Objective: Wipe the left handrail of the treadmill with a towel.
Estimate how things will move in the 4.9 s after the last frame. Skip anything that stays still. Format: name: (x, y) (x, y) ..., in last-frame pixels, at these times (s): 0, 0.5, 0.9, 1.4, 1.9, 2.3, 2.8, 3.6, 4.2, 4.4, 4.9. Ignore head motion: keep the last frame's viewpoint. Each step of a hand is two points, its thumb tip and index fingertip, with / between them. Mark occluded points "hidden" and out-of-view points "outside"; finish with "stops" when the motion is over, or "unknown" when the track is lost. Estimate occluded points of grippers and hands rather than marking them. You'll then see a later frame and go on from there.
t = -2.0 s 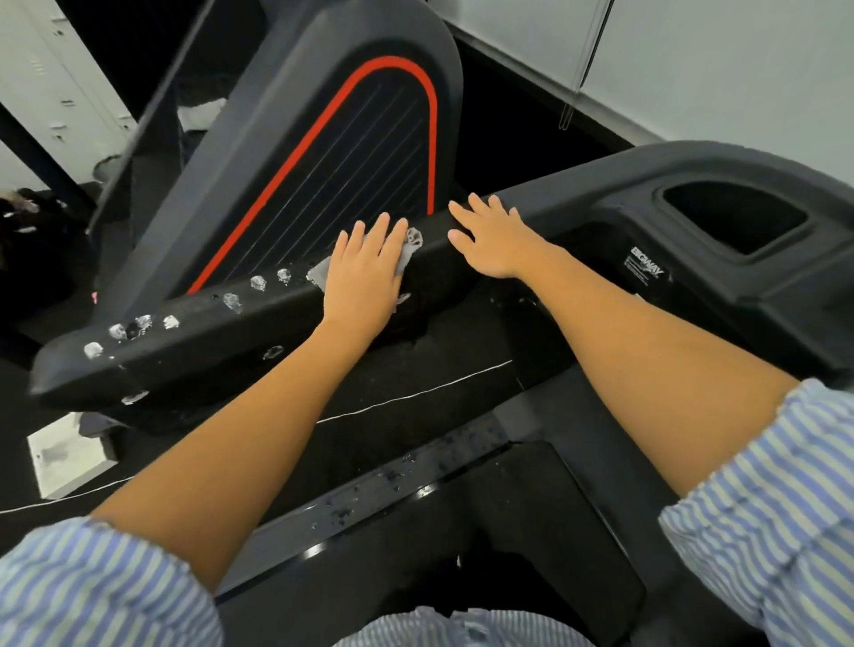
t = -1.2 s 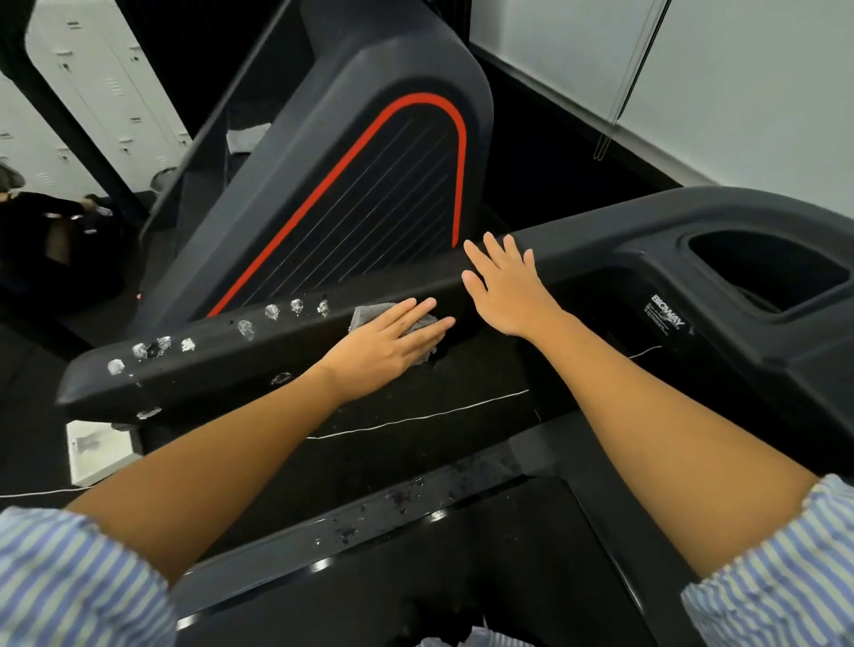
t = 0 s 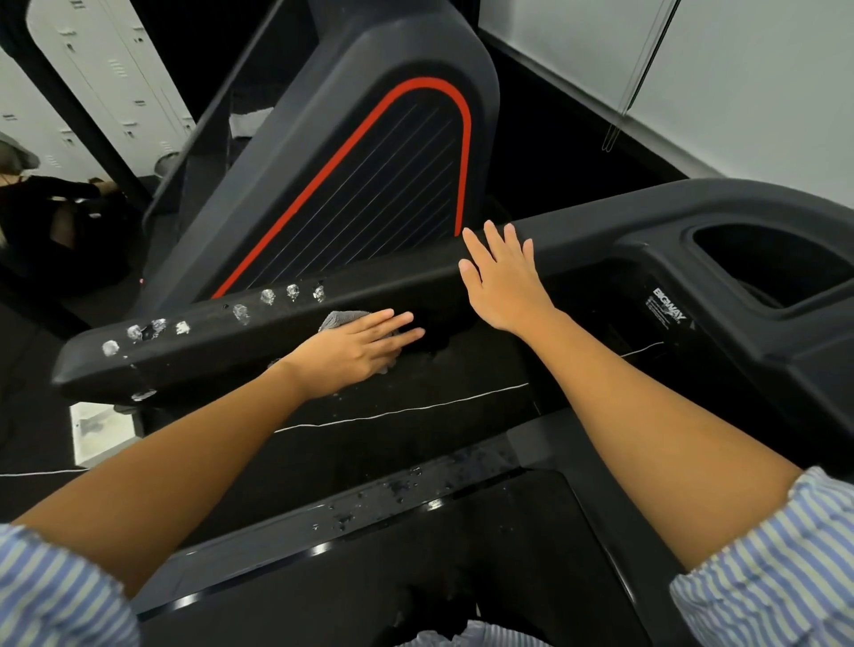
small grey towel: (352, 330) (409, 307) (394, 310) (356, 294) (326, 286) (314, 274) (289, 283) (256, 305) (254, 297) (229, 308) (283, 305)
left hand: (363, 348)/(398, 333) (413, 308)/(434, 266) (343, 273)/(376, 252) (232, 282)/(249, 269) (225, 357)/(205, 313) (216, 348)/(204, 314) (215, 347)/(203, 314) (216, 344)/(205, 311) (216, 343)/(203, 309) (215, 346)/(208, 310) (248, 304)/(235, 286)
right hand: (466, 260)/(471, 224) (466, 244)/(460, 228) (403, 305)/(369, 290) (375, 292)/(368, 257) (264, 304)/(292, 272) (293, 288)/(296, 266) (277, 295)/(272, 270) (259, 327)/(239, 302) (258, 310)/(236, 279) (233, 330)/(199, 274) (266, 284)/(285, 242)

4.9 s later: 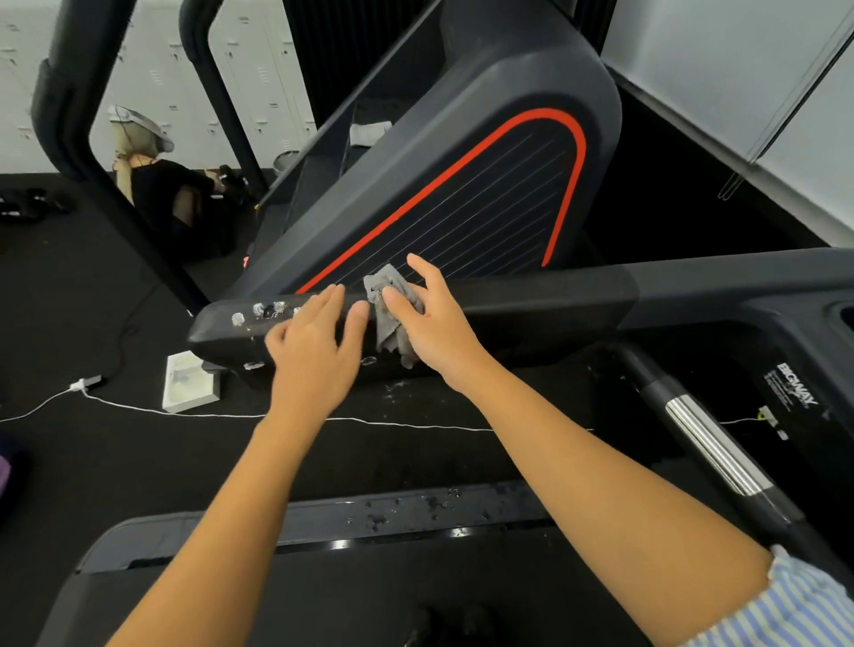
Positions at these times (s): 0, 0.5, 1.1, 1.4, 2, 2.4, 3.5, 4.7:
small grey towel: (391, 310) (350, 343) (237, 314) (239, 309) (291, 320) (287, 310) (275, 317) (268, 330)
left hand: (364, 303)/(352, 285) (355, 324)/(348, 307) (251, 318)/(224, 275) (240, 321)/(247, 278) (293, 327)/(303, 302) (284, 313)/(287, 303) (274, 322)/(276, 319) (268, 332)/(277, 326)
right hand: (383, 289)/(403, 252) (385, 295)/(366, 296) (430, 336)/(440, 292) (402, 342)/(415, 297) (353, 336)/(378, 296) (352, 347)/(379, 299) (358, 334)/(379, 300) (360, 331)/(379, 299)

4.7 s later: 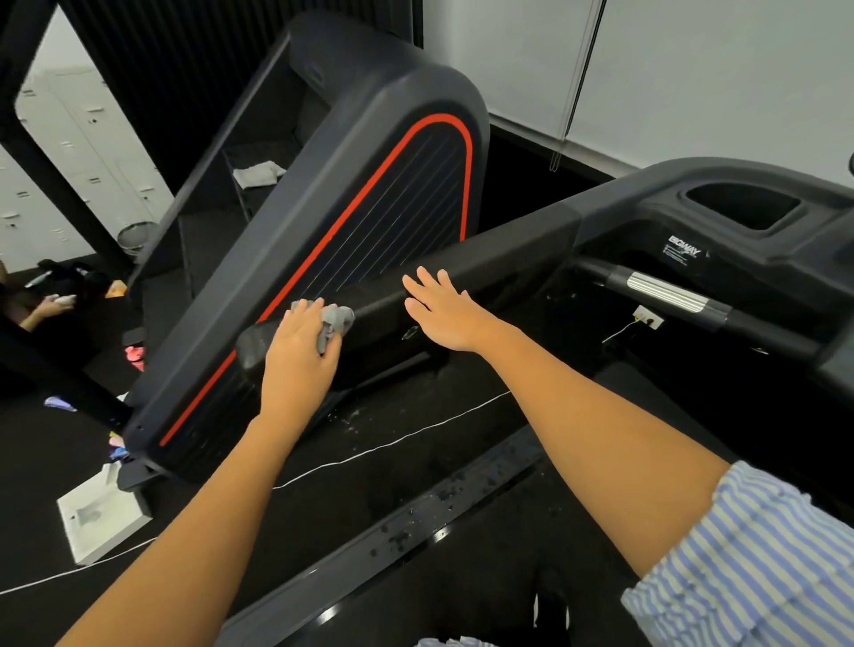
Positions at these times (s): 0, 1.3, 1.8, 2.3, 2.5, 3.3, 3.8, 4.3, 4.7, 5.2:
small grey towel: (332, 324) (396, 361) (400, 357) (317, 372) (311, 384) (331, 382) (358, 305) (331, 321) (310, 317) (412, 293)
left hand: (335, 324)/(337, 319) (325, 290)/(328, 288) (323, 290)/(328, 287) (321, 291)/(329, 285) (319, 293)/(327, 285) (297, 282)/(309, 273) (372, 304)/(356, 265) (314, 326)/(317, 306) (289, 306)/(283, 314) (400, 268)/(403, 262)
right hand: (410, 299)/(406, 274) (401, 335)/(407, 332) (407, 334)/(411, 329) (314, 371)/(324, 361) (309, 384)/(316, 370) (321, 378)/(332, 362) (402, 279)/(354, 284) (394, 293)/(375, 294) (416, 298)/(400, 290) (436, 299)/(435, 295)

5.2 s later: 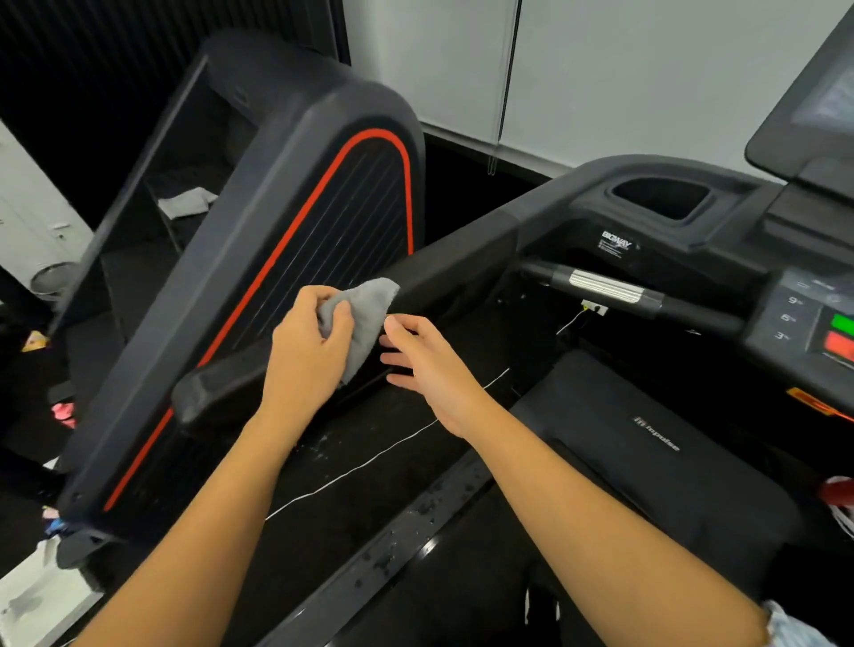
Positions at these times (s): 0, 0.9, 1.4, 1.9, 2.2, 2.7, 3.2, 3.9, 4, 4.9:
small grey towel: (358, 320) (511, 329) (536, 295) (570, 309) (537, 292) (662, 344) (703, 350) (698, 364) (700, 365) (688, 291)
left hand: (342, 297)/(345, 290) (505, 318)/(509, 324) (531, 280)/(530, 297) (567, 289)/(571, 302) (534, 272)/(537, 286) (649, 329)/(666, 335) (697, 340)/(713, 336) (697, 355)/(690, 363) (703, 359)/(693, 365) (670, 277)/(674, 279)
right hand: (383, 323)/(383, 318) (616, 295)/(604, 299) (670, 290)/(668, 285) (670, 262)/(680, 293) (680, 248)/(683, 289) (738, 242)/(708, 261) (729, 255)/(702, 268) (720, 262)/(710, 283) (722, 262)/(708, 281) (696, 257)/(692, 265)

